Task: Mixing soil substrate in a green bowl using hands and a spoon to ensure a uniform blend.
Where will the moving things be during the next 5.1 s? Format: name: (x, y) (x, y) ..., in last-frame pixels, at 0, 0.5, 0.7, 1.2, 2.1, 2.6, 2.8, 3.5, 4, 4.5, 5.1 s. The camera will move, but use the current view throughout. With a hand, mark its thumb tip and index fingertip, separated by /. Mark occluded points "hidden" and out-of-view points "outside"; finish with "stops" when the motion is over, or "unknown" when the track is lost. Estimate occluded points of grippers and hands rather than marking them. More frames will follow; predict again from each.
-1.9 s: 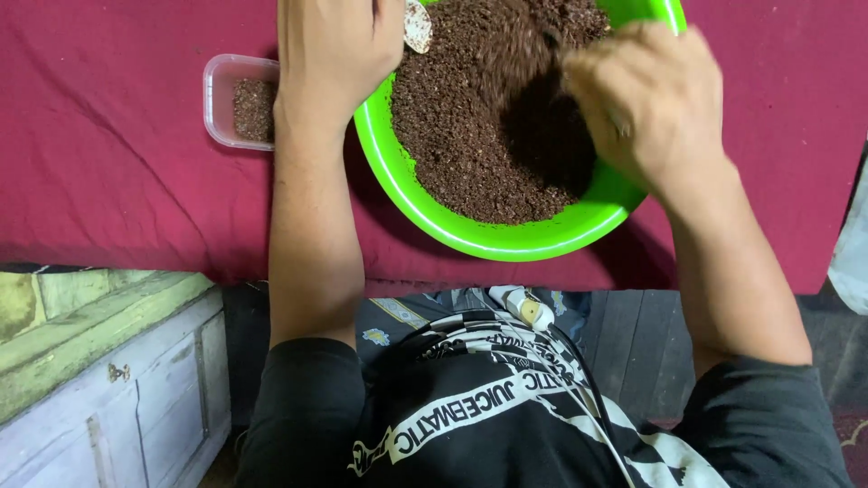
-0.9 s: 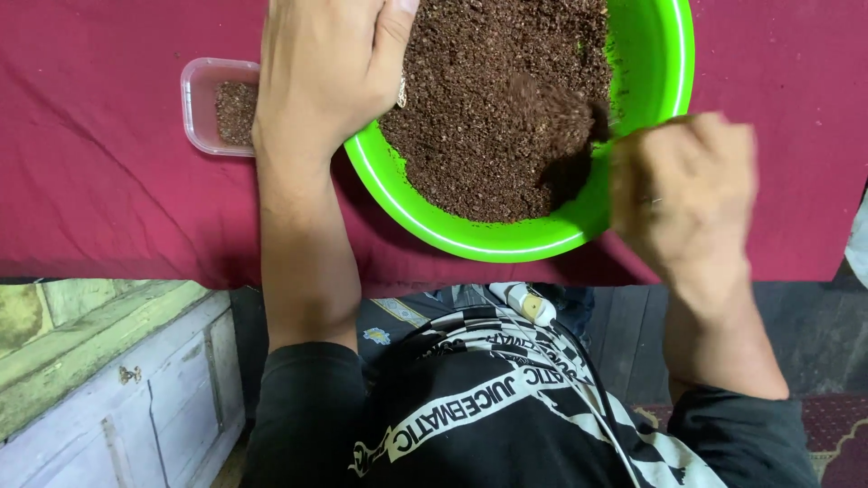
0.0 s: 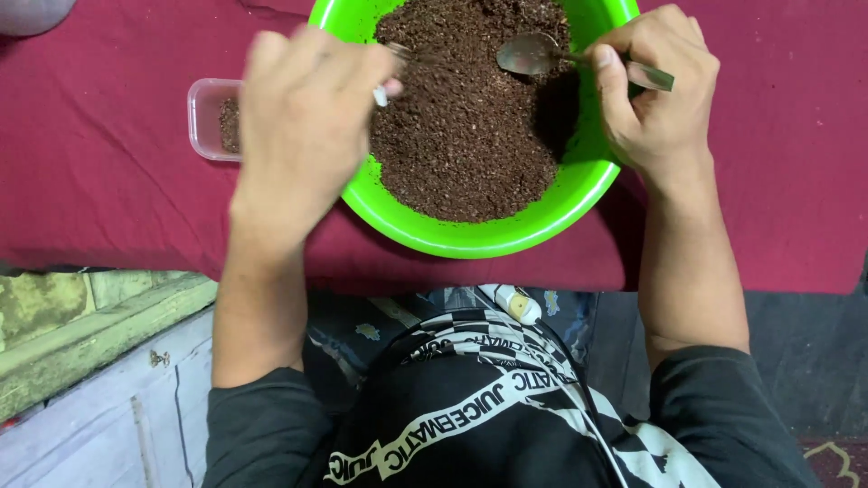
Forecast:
white plastic spoon: (387, 70) (404, 50) (459, 118) (453, 134) (396, 87) (498, 186) (469, 87) (424, 182) (367, 40) (431, 106) (457, 161)
metal spoon: (580, 61) (579, 58) (582, 58) (579, 57) (581, 56) (590, 38) (606, 23) (542, 149) (571, 151) (586, 74) (586, 55)
left hand: (385, 61)/(374, 78) (410, 46)/(399, 61) (443, 111)/(451, 126) (444, 102)/(447, 108) (377, 86)/(389, 89) (496, 158)/(495, 164) (460, 66)/(464, 73) (405, 177)/(410, 190) (366, 41)/(369, 52) (427, 105)/(423, 117) (437, 167)/(449, 169)
right hand: (602, 41)/(596, 63) (600, 35)/(594, 59) (602, 36)/(596, 57) (603, 39)/(594, 61) (598, 38)/(594, 60) (612, 37)/(603, 50) (625, 32)/(619, 37) (564, 158)/(551, 153) (588, 160)/(573, 150) (604, 78)/(594, 77) (600, 54)/(593, 57)

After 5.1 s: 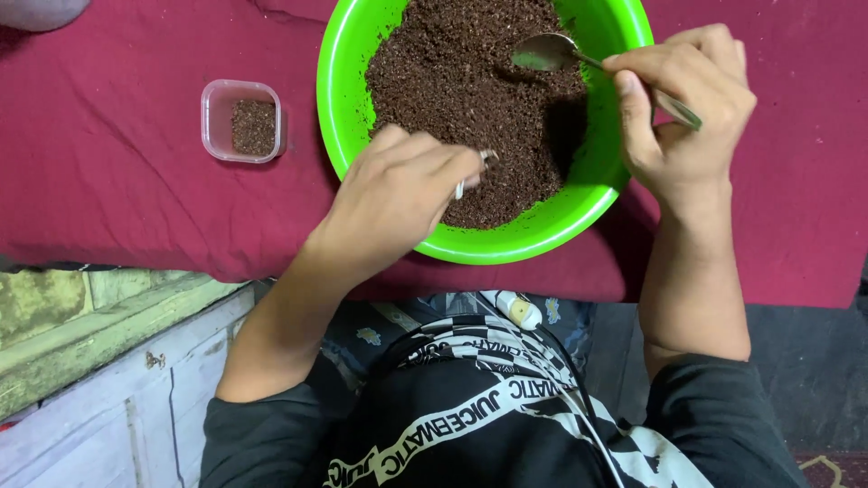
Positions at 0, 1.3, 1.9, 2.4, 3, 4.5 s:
white plastic spoon: (473, 167) (385, 136) (389, 122) (430, 77) (435, 167) (378, 78)
metal spoon: (602, 68) (570, 107) (518, 143) (559, 100) (538, 175) (613, 86)
left hand: (453, 172)/(465, 175) (388, 133)/(374, 147) (385, 118)/(382, 132) (432, 81)/(421, 86) (430, 162)/(422, 177) (380, 92)/(385, 93)
right hand: (617, 67)/(609, 70) (592, 122)/(580, 117) (527, 154)/(526, 152) (572, 111)/(565, 101) (562, 190)/(547, 179) (633, 95)/(630, 107)

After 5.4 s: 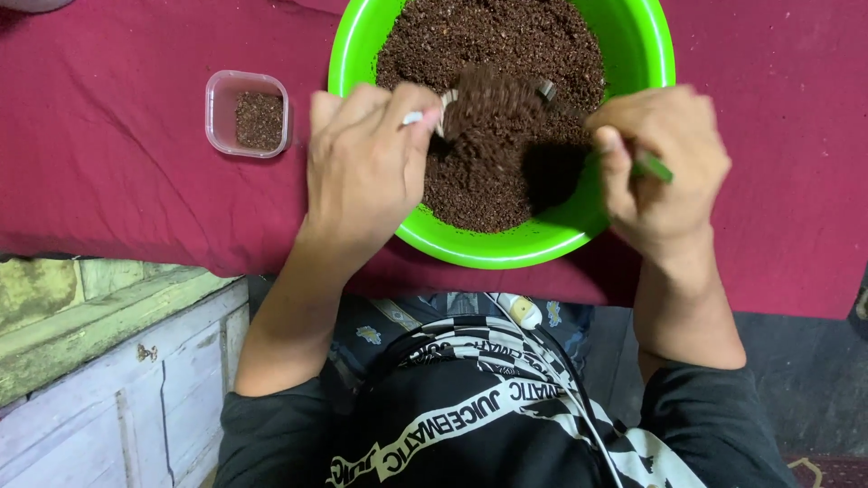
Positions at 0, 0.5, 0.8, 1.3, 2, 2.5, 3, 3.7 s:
white plastic spoon: (431, 110) (443, 113) (431, 147) (455, 174) (464, 177) (423, 96) (409, 99) (427, 68)
metal spoon: (583, 119) (594, 130) (563, 138) (541, 165) (540, 166) (615, 83) (615, 88) (551, 51)
left hand: (430, 113)/(427, 122) (444, 115)/(438, 123) (427, 145)/(428, 159) (449, 164)/(449, 172) (460, 168)/(461, 173) (423, 85)/(425, 102) (409, 99)/(408, 113) (433, 72)/(437, 69)
right hand: (604, 125)/(591, 131) (611, 146)/(597, 138) (576, 160)/(566, 144) (558, 183)/(543, 169) (562, 176)/(538, 168) (636, 114)/(626, 98) (628, 100)/(625, 100) (571, 87)/(556, 58)

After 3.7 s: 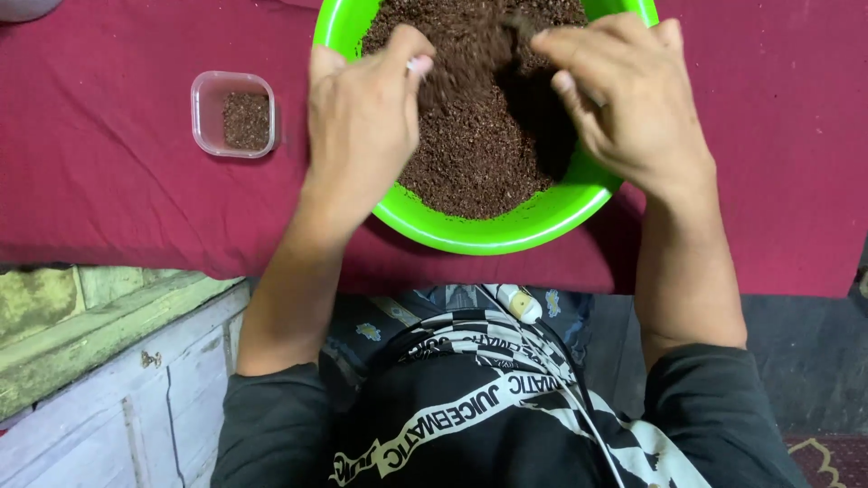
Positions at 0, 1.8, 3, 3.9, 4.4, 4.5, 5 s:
white plastic spoon: (412, 62) (360, 109) (366, 124) (395, 120) (428, 146) (417, 136) (428, 149)
metal spoon: (536, 41) outside (618, 79) (524, 122) (549, 148) (565, 144) (576, 137)
left hand: (419, 66)/(422, 63) (360, 111)/(356, 114) (368, 128)/(363, 128) (400, 131)/(399, 133) (433, 158)/(433, 157) (413, 153)/(416, 146) (440, 144)/(426, 152)
right hand: (557, 76)/(541, 47) outside (647, 127)/(634, 108) (545, 143)/(529, 126) (552, 182)/(556, 170) (580, 172)/(572, 154) (548, 142)/(561, 154)

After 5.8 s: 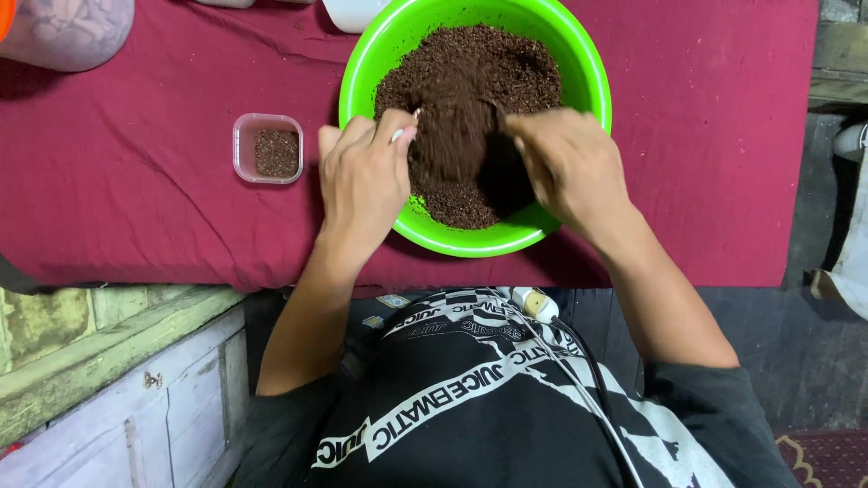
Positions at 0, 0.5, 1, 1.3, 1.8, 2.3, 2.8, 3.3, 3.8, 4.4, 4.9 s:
white plastic spoon: (408, 125) (414, 141) (410, 158) (421, 172) (424, 177) (424, 176) (424, 178) (445, 169) (418, 165) (451, 181) (416, 186)
metal spoon: (505, 121) (527, 137) (530, 169) (518, 158) (501, 188) (508, 158) (501, 173) (527, 166) (532, 170) (529, 169) (547, 157)
left hand: (410, 131)/(410, 132) (419, 147)/(419, 149) (418, 163)/(413, 158) (427, 178)/(421, 176) (432, 184)/(423, 181) (431, 184)/(422, 181) (431, 183)/(422, 182) (445, 177)/(445, 174) (413, 174)/(413, 170) (447, 186)/(449, 188) (422, 192)/(416, 190)
right hand: (522, 138)/(505, 124) (540, 151)/(530, 140) (547, 199)/(536, 187) (537, 184)/(525, 176) (523, 212)/(514, 203) (524, 180)/(513, 173) (519, 187)/(507, 184) (551, 163)/(531, 165) (563, 164)/(544, 171) (557, 164)/(540, 171) (580, 168)/(561, 161)

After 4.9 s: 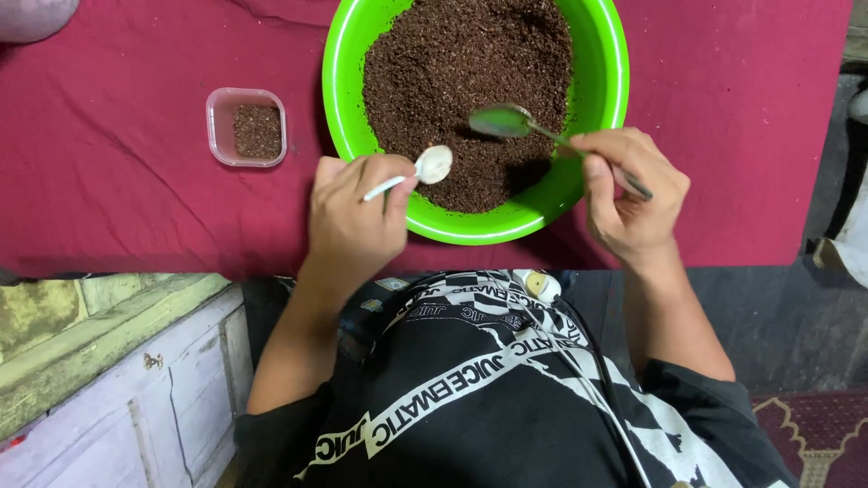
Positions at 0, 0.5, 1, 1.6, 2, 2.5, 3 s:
white plastic spoon: (411, 174) (400, 85) (416, 108) (423, 154) (380, 135) (434, 190) (395, 96)
metal spoon: (556, 138) (520, 90) (525, 112) (532, 179) (582, 127) (540, 173) (554, 79)
left hand: (418, 180)/(411, 178) (399, 93)/(396, 96) (418, 118)/(412, 125) (427, 165)/(422, 166) (379, 141)/(375, 145) (432, 198)/(433, 192) (394, 108)/(395, 110)
right hand: (593, 152)/(572, 144) (542, 98)/(528, 90) (532, 128)/(530, 118) (548, 205)/(536, 189) (588, 134)/(590, 137) (554, 191)/(548, 186) (580, 85)/(568, 88)

